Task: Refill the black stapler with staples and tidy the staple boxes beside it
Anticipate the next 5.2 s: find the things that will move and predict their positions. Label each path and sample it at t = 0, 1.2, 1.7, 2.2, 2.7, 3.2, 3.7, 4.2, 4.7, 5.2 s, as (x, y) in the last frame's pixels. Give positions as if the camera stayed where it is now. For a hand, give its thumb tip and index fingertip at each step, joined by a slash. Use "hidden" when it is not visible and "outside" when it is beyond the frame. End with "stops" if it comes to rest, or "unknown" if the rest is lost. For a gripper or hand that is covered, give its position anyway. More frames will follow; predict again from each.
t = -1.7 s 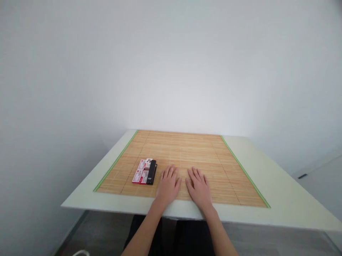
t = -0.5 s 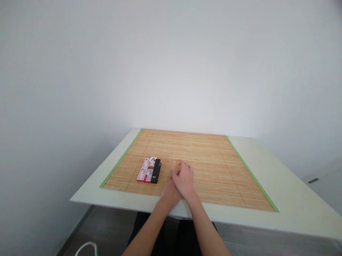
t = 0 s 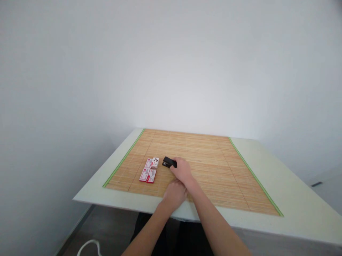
black stapler: (170, 163) (199, 170) (201, 171) stops
red and white staple box: (151, 176) (151, 176) (151, 176) (174, 187) (192, 186) (199, 186) (201, 190) (200, 188) (194, 186) (198, 189)
left hand: (187, 187)/(192, 180) (187, 184)/(189, 173) (174, 180)/(176, 172) (172, 191)/(177, 184) (190, 190)/(193, 178) (190, 192)/(191, 177) (194, 199)/(191, 184) (191, 192)/(191, 185) stops
right hand: (173, 166)/(173, 161) (214, 165)/(213, 163) (225, 174)/(224, 169) (209, 184)/(203, 182) (203, 182)/(200, 180) (207, 181)/(205, 180) (208, 182)/(206, 181) (207, 186)/(210, 183) (196, 186)/(194, 187) (200, 184)/(199, 184)

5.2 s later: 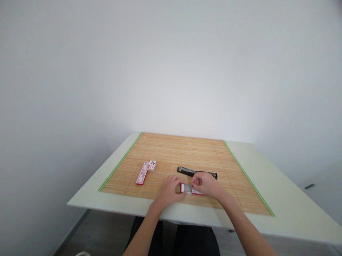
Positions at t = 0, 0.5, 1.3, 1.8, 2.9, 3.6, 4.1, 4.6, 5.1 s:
black stapler: (194, 172) (194, 172) (197, 174) (199, 183) (200, 182) (193, 182) (188, 180) (204, 179) (203, 180)
strip of silver staples: (193, 184) hidden hidden (187, 181) (185, 181) hidden hidden hidden hidden
left hand: (185, 194)/(185, 186) (182, 194)/(182, 184) (185, 176)/(181, 166) (189, 187)/(187, 180) (188, 188)/(185, 182) (188, 189)/(185, 182) (188, 188)/(185, 180) (192, 196)/(192, 180) (193, 208)/(199, 190)
right hand: (196, 186)/(195, 186) (205, 194)/(203, 188) (195, 192)/(193, 189) (192, 182)/(190, 183) (192, 185)/(191, 184) (202, 179)/(202, 171) (188, 184)/(186, 179) (204, 182)/(205, 181) (204, 183)/(204, 182)

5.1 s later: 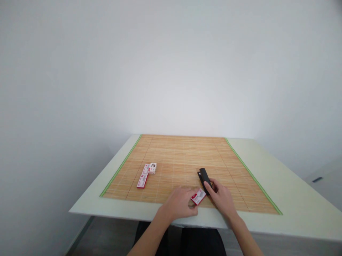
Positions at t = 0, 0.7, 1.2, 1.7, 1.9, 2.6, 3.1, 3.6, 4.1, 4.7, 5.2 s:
black stapler: (205, 180) (204, 181) (201, 181) (198, 183) (197, 182) stops
red and white staple box: (198, 197) (195, 196) (176, 186) (184, 185) (188, 187) (189, 188) (188, 192) stops
red and white staple box: (146, 169) (146, 169) (146, 169) (146, 169) (146, 169) (146, 169) (146, 169) (143, 165) (186, 184) (189, 187) (190, 190)
left hand: (196, 210)/(201, 192) (192, 207)/(201, 192) (176, 198)/(176, 184) (185, 197)/(185, 180) (188, 198)/(189, 182) (190, 199)/(190, 180) (148, 175)/(147, 165) (149, 168)/(146, 160) (191, 194)/(188, 179) (190, 200)/(188, 183) (165, 190)/(164, 173)
right hand: (207, 183)/(206, 182) (208, 186)/(206, 182) (207, 195)/(203, 182) (204, 196)/(201, 183) (201, 196)/(199, 184) (199, 197)/(198, 184) stops

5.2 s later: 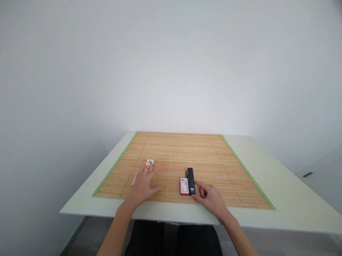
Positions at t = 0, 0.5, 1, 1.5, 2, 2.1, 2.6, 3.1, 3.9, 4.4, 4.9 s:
black stapler: (191, 181) (191, 181) (191, 181) (191, 181) (191, 181) (191, 181) (191, 181) (191, 181) (191, 183) (210, 179) (229, 177)
red and white staple box: (135, 179) (146, 181) (182, 183) (185, 185) (184, 185) (184, 185) (184, 185) (184, 185) (184, 186) (204, 182) (224, 180)
small white printed box: (150, 164) (150, 164) (150, 164) (150, 164) (159, 167) (167, 170) (183, 173) (183, 173) (183, 173) (201, 171) (219, 169)
left hand: (161, 188)/(160, 171) (149, 189)/(148, 176) (185, 194)/(182, 180) (182, 185)/(177, 170) (160, 164)/(159, 163) (167, 166)/(166, 165) (183, 171)/(181, 170) (184, 200)/(178, 174) (185, 200)/(182, 179) (207, 195)/(203, 177) (224, 190)/(220, 174)
right hand: (195, 195)/(194, 183) (194, 195)/(194, 183) (194, 195)/(193, 182) (194, 195)/(193, 183) (194, 195)/(194, 183) (194, 195)/(194, 183) (193, 195)/(193, 183) (192, 202)/(193, 184) (189, 198)/(192, 182) (209, 194)/(211, 182) (228, 191)/(230, 181)

